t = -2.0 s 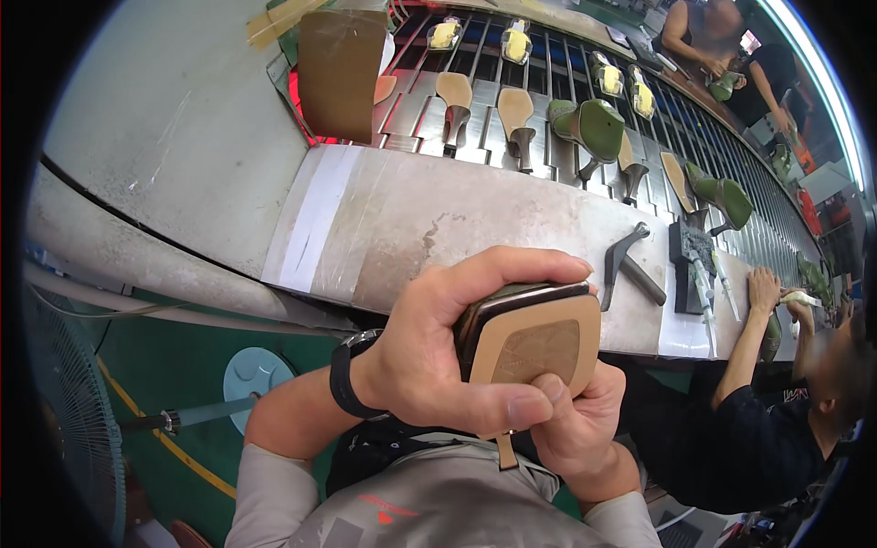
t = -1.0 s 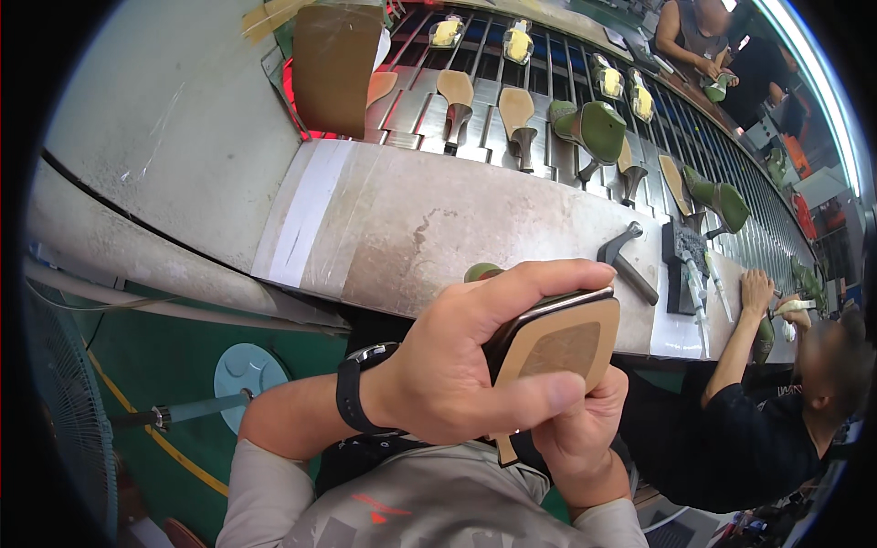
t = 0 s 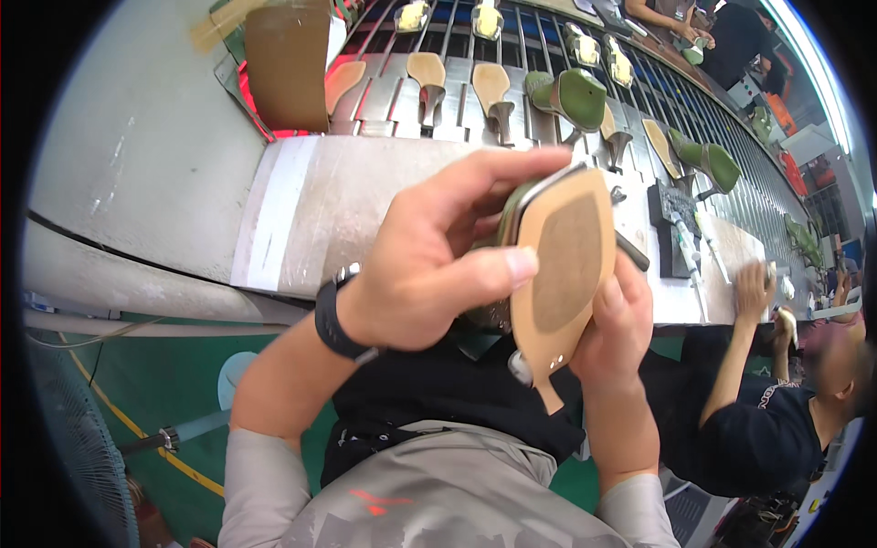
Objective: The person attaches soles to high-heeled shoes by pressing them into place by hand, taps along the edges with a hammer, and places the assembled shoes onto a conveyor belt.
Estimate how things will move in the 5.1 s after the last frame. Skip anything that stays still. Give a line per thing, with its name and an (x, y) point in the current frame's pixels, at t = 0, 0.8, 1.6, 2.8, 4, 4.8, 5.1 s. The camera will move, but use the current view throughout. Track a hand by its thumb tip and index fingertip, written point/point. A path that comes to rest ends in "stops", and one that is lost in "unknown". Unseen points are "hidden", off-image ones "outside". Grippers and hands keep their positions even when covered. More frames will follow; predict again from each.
silver high-heeled shoe with tan sole on green last: (548, 267) (399, 316) (456, 235) (458, 257) (439, 258) (470, 250) (473, 246)
left hand: (530, 251)/(551, 153) (342, 303)/(319, 275) (407, 288)/(420, 258) (489, 196)/(488, 172) (429, 169)/(467, 199) (494, 129)/(499, 146) (500, 133)/(499, 152)
right hand: (608, 252)/(564, 246) (409, 390)/(434, 375) (464, 289)/(482, 277) (545, 246)/(571, 175) (465, 263)/(461, 224) (490, 157)/(510, 150) (479, 182)/(501, 166)

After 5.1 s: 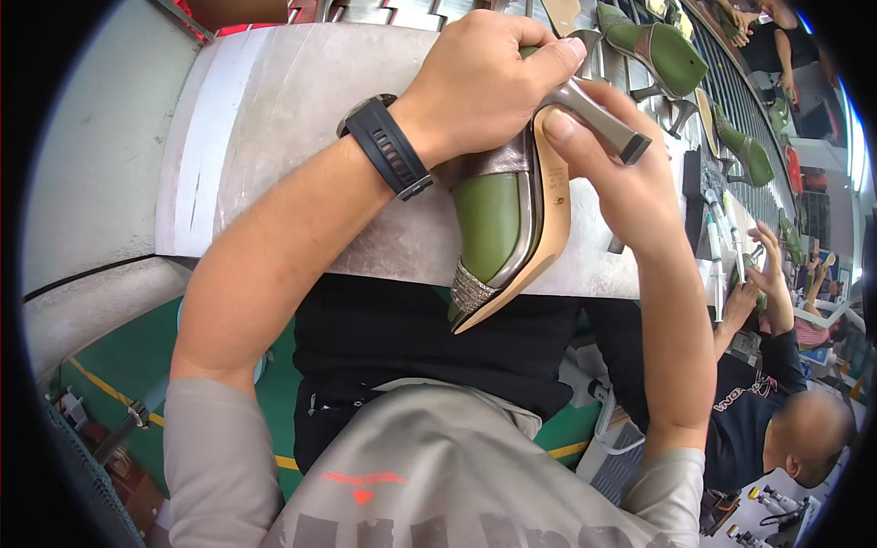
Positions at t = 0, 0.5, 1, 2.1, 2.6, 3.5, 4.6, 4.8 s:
silver high-heeled shoe with tan sole on green last: (510, 199) (505, 205) (506, 194) (461, 221) (469, 207) (497, 197) (518, 191) (506, 178)
left hand: (580, 52)/(561, 75) (581, 50)/(558, 75) (568, 50)/(549, 71) (465, 255)/(479, 165) (468, 261)/(480, 193) (460, 247)/(520, 168) (520, 212)/(506, 176) (512, 207)/(517, 149)
right hand: (542, 114)/(563, 95) (517, 145)/(515, 110) (514, 142)/(518, 102) (468, 233)/(499, 172) (490, 229)/(520, 203) (508, 206)/(539, 144) (549, 205)/(566, 124) (538, 199)/(547, 118)

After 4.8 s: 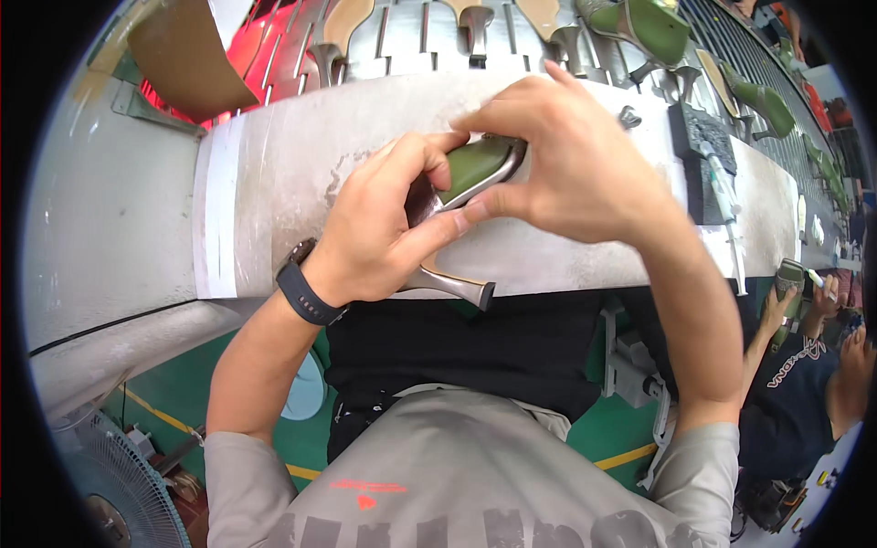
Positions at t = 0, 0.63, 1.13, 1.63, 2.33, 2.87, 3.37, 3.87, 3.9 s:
silver high-heeled shoe with tan sole on green last: (452, 192) (489, 198) (497, 195) (492, 199) (481, 204) (452, 210) (448, 213) (441, 218) (442, 217)
black cobbler's hammer: (629, 123) (651, 208) (632, 175) (620, 91) (485, 304) (472, 320) (455, 328) (464, 324) (465, 325)
left hand: (461, 218)/(455, 162) (500, 221)/(510, 101) (499, 232)/(511, 105) (493, 235)/(506, 103) (481, 233)/(500, 103) (451, 205)/(455, 152) (443, 194)/(450, 153) stops
right hand: (492, 205)/(483, 123) (591, 187)/(595, 156) (566, 201)/(566, 166) (573, 103)/(563, 98) (460, 292)/(487, 246) (447, 322)/(460, 275) (439, 322)/(442, 282) (449, 289)/(455, 256) (452, 285)/(459, 253)

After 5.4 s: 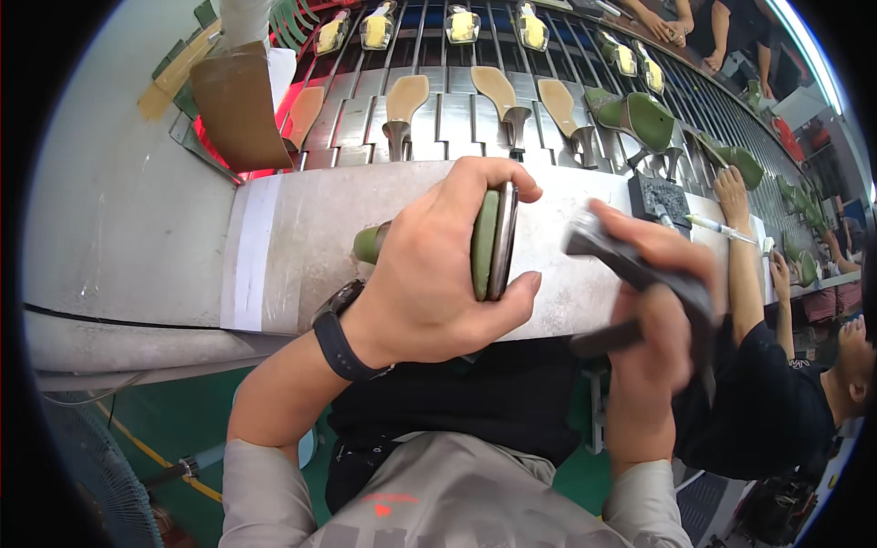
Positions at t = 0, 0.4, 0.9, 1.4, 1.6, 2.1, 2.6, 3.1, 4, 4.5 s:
silver high-heeled shoe with tan sole on green last: (473, 244) (471, 288) (404, 272) (408, 284) (408, 284) (410, 288) (416, 292) (422, 295) (400, 277) (327, 244)
black cobbler's hammer: (651, 288) (665, 293) (521, 399) (495, 420) (507, 379) (516, 267) (460, 215) (469, 213) (502, 323) (488, 254)
left hand: (522, 281)/(524, 182) (524, 301)/(560, 222) (462, 340)/(410, 294) (462, 345)/(427, 311) (441, 334)/(433, 316) (447, 337)/(440, 323) unknown
right hand: (643, 286)/(635, 231) (623, 310)/(624, 256) (487, 395)/(486, 370) (451, 427)/(460, 386) (462, 388)/(477, 348) (469, 277)/(483, 276) (413, 211)/(432, 216) (429, 240)/(432, 234) (464, 325)/(464, 307) (477, 271)/(480, 231)

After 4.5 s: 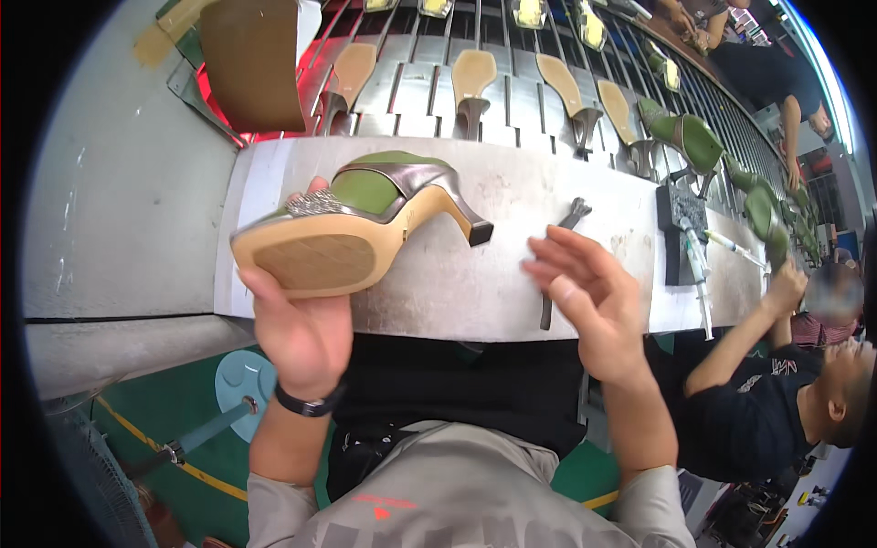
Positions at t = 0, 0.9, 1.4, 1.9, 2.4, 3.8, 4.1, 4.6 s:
silver high-heeled shoe with tan sole on green last: (356, 222) (429, 63) stops
tan sole with silver heel: hidden hidden (673, 134) (695, 81) (669, 66) (468, 180) stops
green last with silver rhinestone upper: (665, 68) (665, 68) (665, 68) (665, 68) (660, 71) (319, 284) stops
left hand: (232, 268)/(282, 188) (411, 297)/(403, 279) (422, 271)/(426, 239) (444, 236)/(446, 223) (453, 215)/(456, 202) (323, 329)/(328, 242) (322, 330)/(323, 242) (325, 332)/(349, 227)
right hand: (553, 277)/(550, 230) (541, 51)/(554, 48) (695, 182)/(693, 171) (687, 79)/(700, 88) (672, 72)/(687, 62) (374, 340)/(356, 311) (374, 334)/(357, 322) (384, 328)/(361, 324)

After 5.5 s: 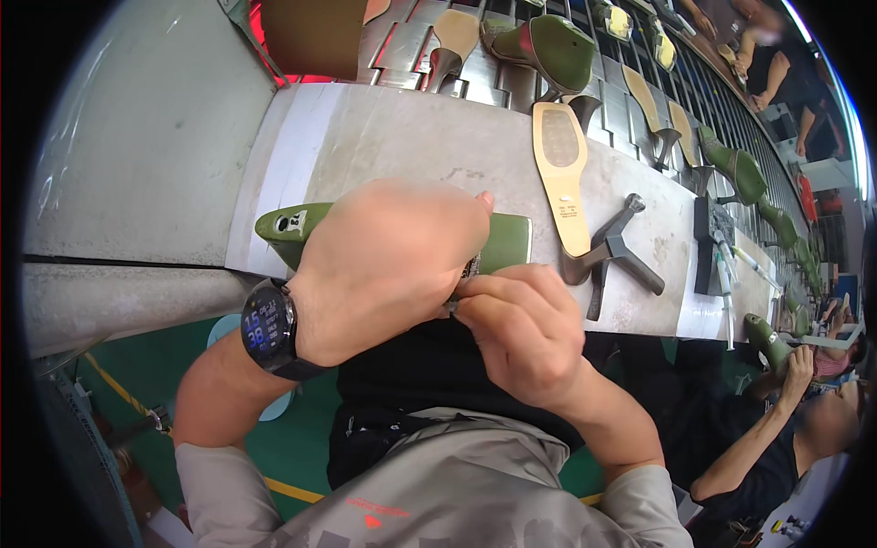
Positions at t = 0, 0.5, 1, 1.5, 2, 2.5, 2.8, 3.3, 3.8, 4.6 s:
tan sole with silver heel: (562, 175) (562, 175) (562, 175) (562, 175) (562, 175) (562, 175) (562, 175) (562, 175) (562, 175) (539, 171)
green last with silver rhinestone upper: (411, 244) (411, 243) (397, 236) (398, 194) (399, 188) (398, 186) (399, 183) (399, 162) (383, 131) (350, 194)
left hand: (433, 289)/(479, 200) (422, 294)/(483, 215) (437, 282)/(476, 208) (433, 225)/(464, 174) (435, 214)/(463, 171) (426, 211)/(455, 174) (423, 201)/(446, 162) (440, 147)/(431, 120) (335, 102)/(373, 62) (234, 38)/(347, 4)
right hand: (472, 309)/(470, 298) (493, 309)/(504, 291) (468, 296)/(473, 298) (468, 232)/(471, 237) (471, 200)/(466, 205) (465, 196)/(462, 203) (458, 183)/(466, 206) (633, 196)/(627, 189) (548, 195)/(525, 194) (551, 240)/(555, 230)

